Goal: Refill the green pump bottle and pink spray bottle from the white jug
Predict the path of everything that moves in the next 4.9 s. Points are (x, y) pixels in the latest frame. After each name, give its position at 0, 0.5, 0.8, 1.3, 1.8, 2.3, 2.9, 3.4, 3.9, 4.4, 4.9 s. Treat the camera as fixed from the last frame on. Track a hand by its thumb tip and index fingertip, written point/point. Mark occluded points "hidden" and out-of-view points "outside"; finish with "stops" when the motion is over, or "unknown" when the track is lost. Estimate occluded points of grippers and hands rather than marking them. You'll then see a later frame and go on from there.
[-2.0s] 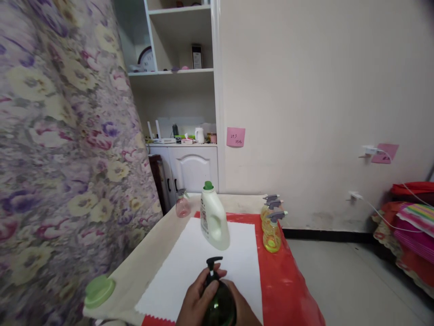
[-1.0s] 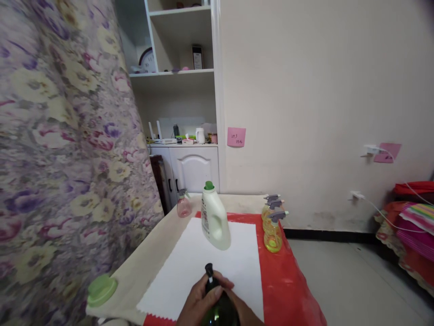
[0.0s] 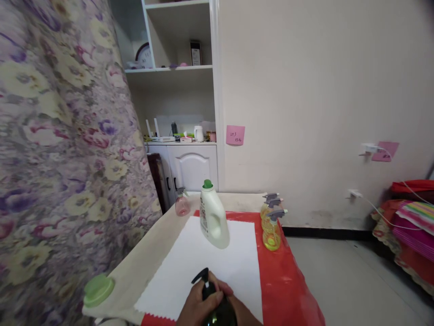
dark green pump bottle: (219, 312) (217, 313) (217, 313) (222, 298) (224, 296) (227, 293) (223, 293) (224, 297) (223, 295) (225, 297) (225, 297)
left hand: (222, 290)/(220, 293) (224, 287)/(216, 294) (215, 287)/(216, 285) (218, 276)/(220, 268) (220, 279)/(222, 269) (224, 279)/(226, 266) (223, 276)/(221, 266) (219, 279)/(225, 265) (223, 279)/(221, 268) (222, 282)/(222, 272) (225, 278)/(223, 268)
right hand: (212, 313)/(206, 286) (210, 308)/(207, 283) (209, 322)/(206, 288) outside/(219, 271) outside/(220, 271) outside/(221, 269) outside/(225, 267) (222, 318)/(215, 274) outside/(221, 267) outside/(217, 270) outside/(226, 269)

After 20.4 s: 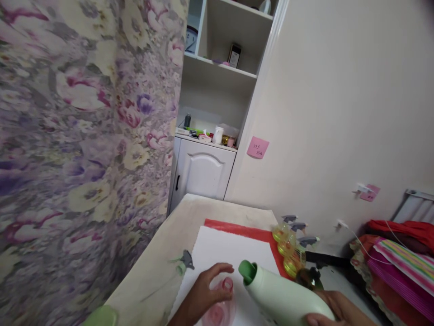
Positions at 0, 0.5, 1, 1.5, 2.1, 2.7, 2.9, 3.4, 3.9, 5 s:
white jug with green spout: hidden hidden (282, 302) (280, 299) (279, 297) (278, 295) stops
left hand: (227, 298)/(233, 272) (233, 292)/(236, 281) (232, 291)/(236, 284) stops

